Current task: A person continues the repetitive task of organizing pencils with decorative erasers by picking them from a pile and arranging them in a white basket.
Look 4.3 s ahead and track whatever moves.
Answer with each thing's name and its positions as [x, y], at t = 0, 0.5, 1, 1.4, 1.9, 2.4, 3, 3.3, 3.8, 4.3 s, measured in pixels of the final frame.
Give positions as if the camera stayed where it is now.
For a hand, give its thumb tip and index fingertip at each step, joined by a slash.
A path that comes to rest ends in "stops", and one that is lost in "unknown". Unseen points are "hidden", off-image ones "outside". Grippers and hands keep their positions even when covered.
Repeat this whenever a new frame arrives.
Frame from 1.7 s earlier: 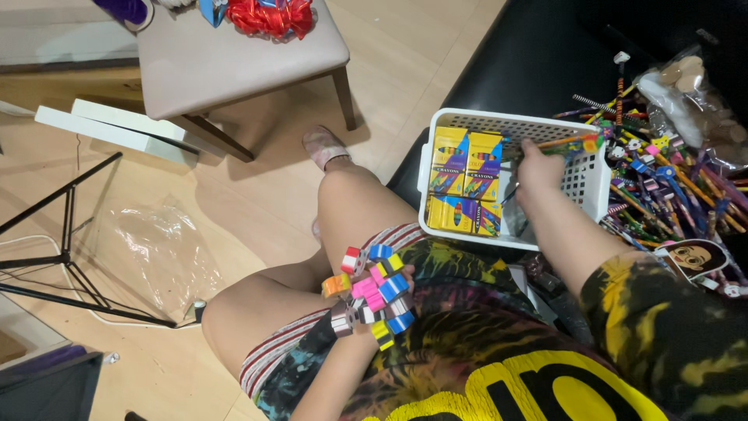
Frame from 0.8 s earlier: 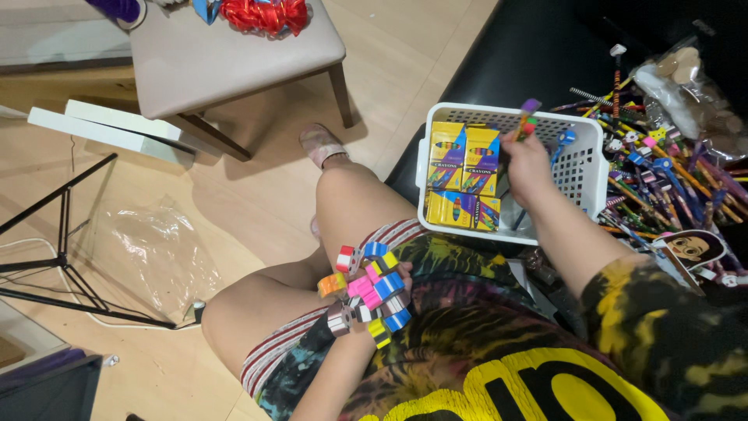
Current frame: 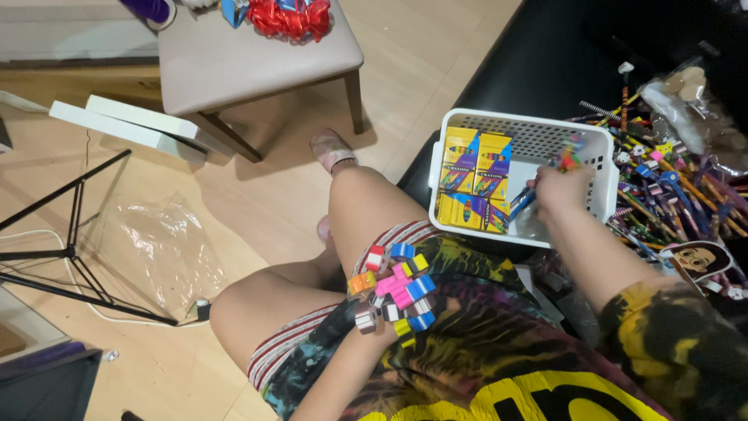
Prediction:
large bunch of pencils with colorful erasers: [393, 292] [388, 291] [395, 290] [397, 290] [401, 292] [414, 291] [470, 272] [585, 172] [563, 150] [565, 160]
small bunch of pencils with purple, green and blue erasers: [549, 178] [545, 175] [552, 186] [561, 182] [546, 177] [560, 150] [549, 134] [592, 139] [618, 138] hidden
left hand: [416, 294]/[449, 272] [399, 282]/[439, 269] [390, 273]/[431, 268] [405, 287]/[432, 267] [406, 287]/[425, 281] [430, 293]/[441, 283] [468, 283]/[474, 257] [577, 220]/[569, 202] [590, 214]/[592, 196] [592, 214]/[579, 192]
right hand: [544, 177]/[565, 174] [527, 178]/[535, 188] [544, 176]/[546, 182] [557, 170]/[560, 170] [526, 182]/[524, 189] [529, 159]/[538, 155] [522, 160]/[524, 159] [541, 213]/[552, 217] [613, 199]/[573, 176] [562, 241]/[571, 184]

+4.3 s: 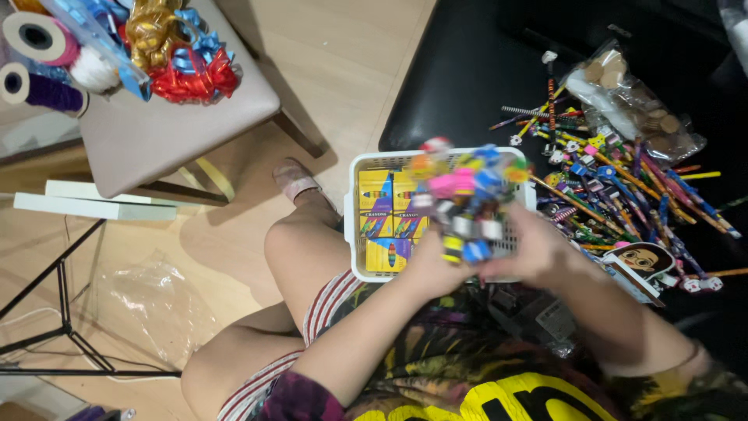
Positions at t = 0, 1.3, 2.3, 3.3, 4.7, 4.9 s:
large bunch of pencils with colorful erasers: [464, 201] [470, 183] [471, 191] [474, 188] [470, 190] [467, 185]
left hand: [492, 261]/[480, 237] [482, 231]/[445, 186] [413, 197]/[396, 162] [461, 181]/[434, 155] [478, 172]/[477, 147] [463, 159]/[463, 129]
right hand: [475, 285]/[481, 220] [448, 211]/[452, 198] [448, 212]/[456, 196] [450, 203]/[453, 200] [435, 195]/[449, 168] [431, 203]/[446, 173]

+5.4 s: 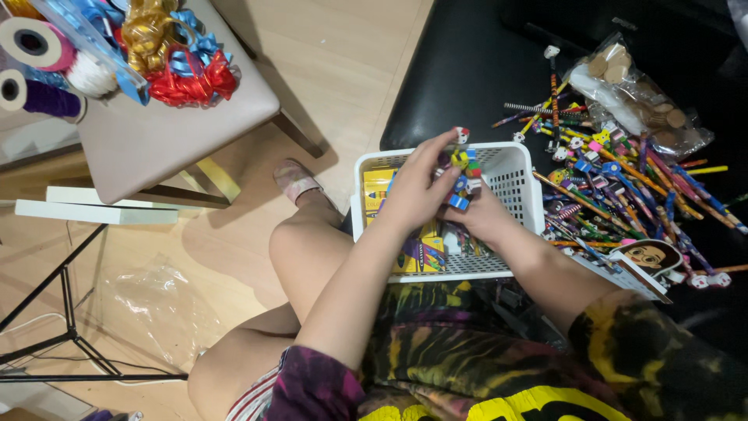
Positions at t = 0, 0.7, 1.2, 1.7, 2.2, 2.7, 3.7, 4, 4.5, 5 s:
large bunch of pencils with colorful erasers: [463, 187] [453, 188] [455, 186] [451, 175] [453, 192] [460, 195] [462, 211] [464, 205] [467, 190] [469, 183]
pencil with blue eraser: hidden hidden hidden hidden hidden [612, 172] [508, 147] [480, 167] [481, 191] [485, 171]
left hand: [457, 177]/[458, 137] [439, 199]/[434, 178] [462, 192]/[442, 156] [464, 214]/[461, 203] [498, 282]/[478, 243] [497, 279]/[493, 269] [479, 191]/[485, 165] [464, 200]/[450, 152] [479, 224]/[443, 156] [467, 211]/[450, 152]
right hand: [431, 220]/[444, 180] [442, 210]/[452, 182] [436, 218]/[445, 197] [473, 150]/[472, 129] [449, 161]/[443, 155] [602, 188]/[618, 158] [506, 158]/[506, 135] [485, 179]/[494, 162] [455, 178]/[448, 172] [457, 168]/[451, 172]

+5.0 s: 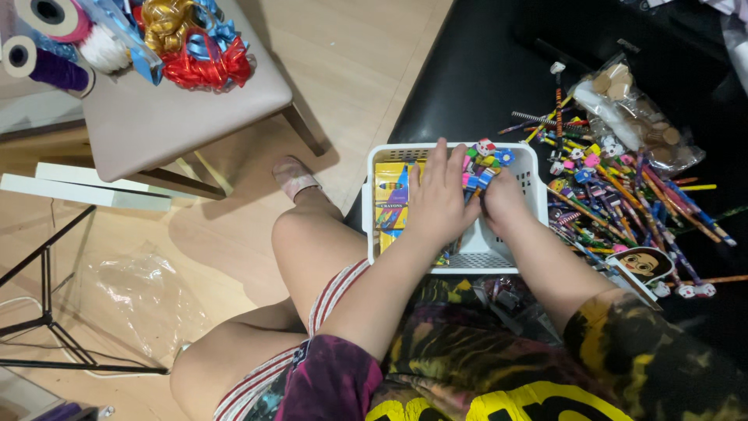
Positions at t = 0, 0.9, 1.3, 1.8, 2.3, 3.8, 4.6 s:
large bunch of pencils with colorful erasers: [479, 181] [480, 204] [479, 208] [473, 205] [477, 206] [473, 196] [466, 197]
pencil with blue eraser: [496, 171] [492, 199] [490, 201] [490, 203] [491, 199] hidden hidden
left hand: [474, 209]/[463, 150] [470, 199]/[492, 170] [479, 206]/[491, 155] [468, 172]/[475, 159] [471, 173]/[483, 158] [463, 223]/[455, 198] [437, 281]/[441, 266]
right hand: [468, 166]/[462, 170] [502, 171]/[493, 170] [495, 168]/[490, 163] [483, 178]/[486, 166] [520, 162]/[492, 152] [498, 174]/[486, 167] [546, 172]/[542, 157]

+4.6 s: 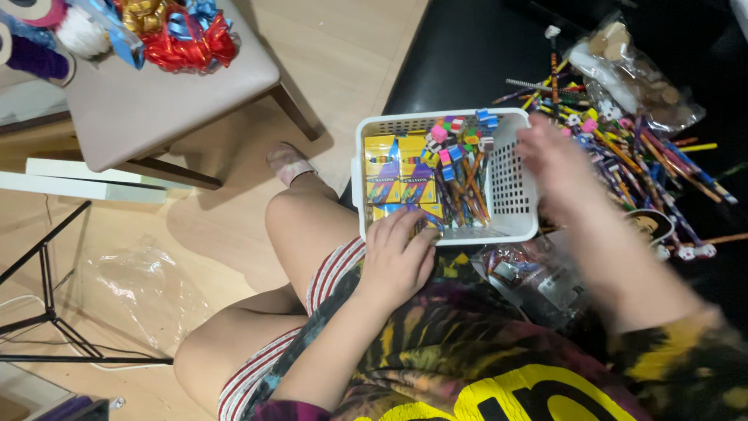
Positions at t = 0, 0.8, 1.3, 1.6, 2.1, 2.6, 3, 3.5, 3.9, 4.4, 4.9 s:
few orange and purple pencils with erasers: hidden [571, 174] [649, 160] [491, 138] [527, 130] [496, 143] [482, 168] [493, 166] [492, 170] [489, 159] hidden
purple and green eraser topper: hidden hidden hidden [511, 140] [547, 109] [441, 233] [440, 233] [441, 233] [443, 232] [458, 196] hidden
left hand: [434, 252]/[437, 236] [422, 265]/[431, 246] [420, 265]/[429, 246] [477, 264]/[454, 206] [449, 232]/[450, 217] [456, 248]/[451, 222] [453, 248]/[453, 222] [453, 248]/[452, 223] [455, 246]/[454, 221] [474, 208]/[456, 179] [502, 187]/[484, 193]
right hand: [541, 133]/[538, 121] [566, 192]/[553, 165] [636, 134]/[644, 107] [516, 169]/[508, 168] [528, 139]/[523, 127] [485, 182]/[506, 147] [487, 155]/[533, 104] [510, 129]/[514, 114] [503, 136]/[497, 129] [470, 221]/[472, 214] [464, 174]/[494, 153]

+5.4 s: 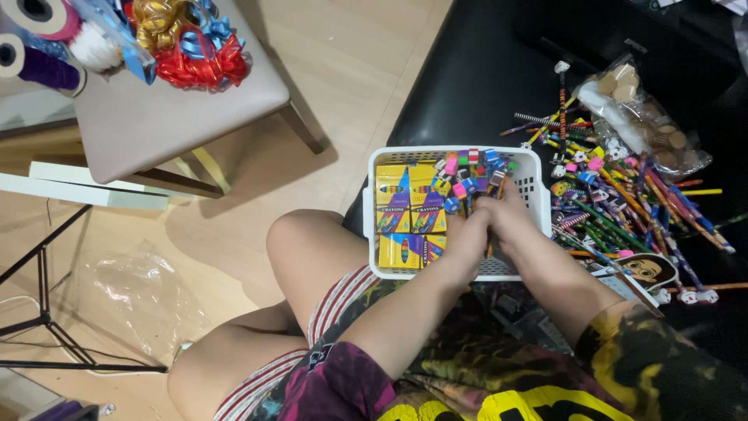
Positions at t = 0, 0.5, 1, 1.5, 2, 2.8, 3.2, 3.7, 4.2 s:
large bunch of pencils with colorful erasers: [473, 181] [473, 186] [500, 191] [488, 165] [495, 156] [493, 159] [490, 160] [503, 166] [531, 177]
left hand: [496, 216]/[473, 208] [495, 230]/[472, 213] [502, 215]/[492, 180] [499, 203]/[456, 166] [490, 203]/[461, 169] [478, 195]/[452, 161] [500, 214]/[452, 167] [516, 203]/[504, 192] [533, 219]/[520, 209]
right hand: [472, 214]/[483, 184] [480, 215]/[484, 191] [492, 219]/[497, 188] [488, 190]/[487, 172] [488, 183]/[495, 172] [502, 176]/[504, 167] [499, 181]/[503, 177] [502, 195]/[507, 179] [513, 223]/[513, 185]

